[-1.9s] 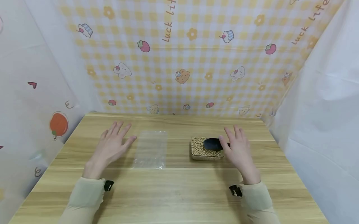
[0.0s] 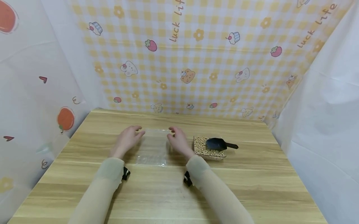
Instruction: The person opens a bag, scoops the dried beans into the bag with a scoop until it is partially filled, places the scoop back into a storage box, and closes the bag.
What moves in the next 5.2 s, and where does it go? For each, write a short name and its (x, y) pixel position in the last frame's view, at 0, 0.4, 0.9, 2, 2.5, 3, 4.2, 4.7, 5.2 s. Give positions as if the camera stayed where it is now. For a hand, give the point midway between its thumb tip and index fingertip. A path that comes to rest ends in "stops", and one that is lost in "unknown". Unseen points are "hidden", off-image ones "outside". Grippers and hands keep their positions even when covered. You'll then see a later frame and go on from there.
clear plastic zip bag: (153, 147) (153, 147) (153, 148) (154, 148) (154, 147) (154, 147) (160, 143) (162, 141) (164, 142)
left hand: (140, 130) (140, 130) (142, 133) (144, 135) (144, 133) (142, 127) (148, 124) (150, 122) (154, 124)

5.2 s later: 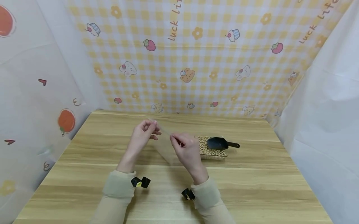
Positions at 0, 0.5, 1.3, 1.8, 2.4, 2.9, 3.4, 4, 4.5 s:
clear plastic zip bag: (164, 143) (164, 144) (171, 143) (174, 145) (175, 145) (176, 142) (175, 138) (174, 136) (177, 138)
left hand: (154, 125) (159, 130) (173, 141) (178, 149) (175, 146) (172, 144) (170, 143) (163, 142) (160, 142)
right hand: (168, 138) (165, 142) (171, 138) (174, 142) (175, 146) (178, 145) (178, 144) (185, 142) (189, 139)

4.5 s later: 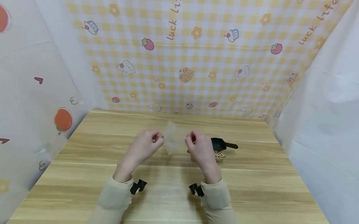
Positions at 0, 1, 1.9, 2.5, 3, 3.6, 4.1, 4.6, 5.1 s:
clear plastic zip bag: (174, 138) (178, 141) (175, 148) (173, 150) (173, 150) (173, 147) (174, 144) stops
left hand: (157, 143) (167, 146) (165, 145) (159, 145) (165, 144) (165, 143) (163, 139) stops
right hand: (186, 139) (181, 137) (179, 145) (179, 142) (176, 144) (176, 143) (180, 142) (188, 137) (227, 139)

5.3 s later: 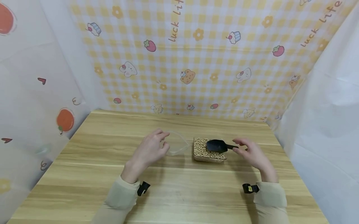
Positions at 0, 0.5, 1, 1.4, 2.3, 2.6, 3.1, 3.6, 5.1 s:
black plastic scoop: (219, 146) (219, 146) (218, 145) (218, 145) (227, 141) (226, 142) (224, 142) (221, 143) (220, 144)
right hand: (232, 145) (232, 149) (230, 148) (229, 150) (235, 142) (234, 142) (233, 143) (230, 145) (224, 146)

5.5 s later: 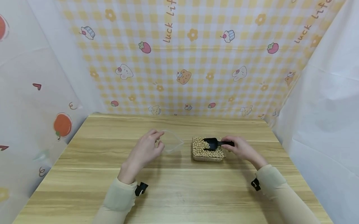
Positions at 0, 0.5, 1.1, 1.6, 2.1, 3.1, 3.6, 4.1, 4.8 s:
clear plastic zip bag: (171, 142) (171, 142) (171, 142) (171, 142) (170, 145) (169, 150) (169, 147) (172, 146) (173, 149)
black plastic scoop: (214, 144) (215, 144) (217, 141) (211, 135) (190, 135) (178, 139) (183, 135) (211, 130) (228, 144)
right hand: (220, 145) (221, 146) (226, 144) (221, 138) (202, 137) (187, 139) (192, 136) (221, 130) (236, 144)

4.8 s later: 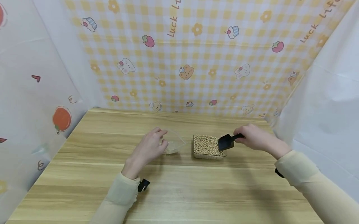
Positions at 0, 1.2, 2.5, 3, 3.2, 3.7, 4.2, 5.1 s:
black plastic scoop: (228, 142) (219, 145) (217, 145) (218, 146) (217, 145) (220, 142) (221, 140) (211, 135)
right hand: (236, 142) (226, 146) (224, 147) (225, 148) (225, 148) (230, 146) (231, 145) (221, 140)

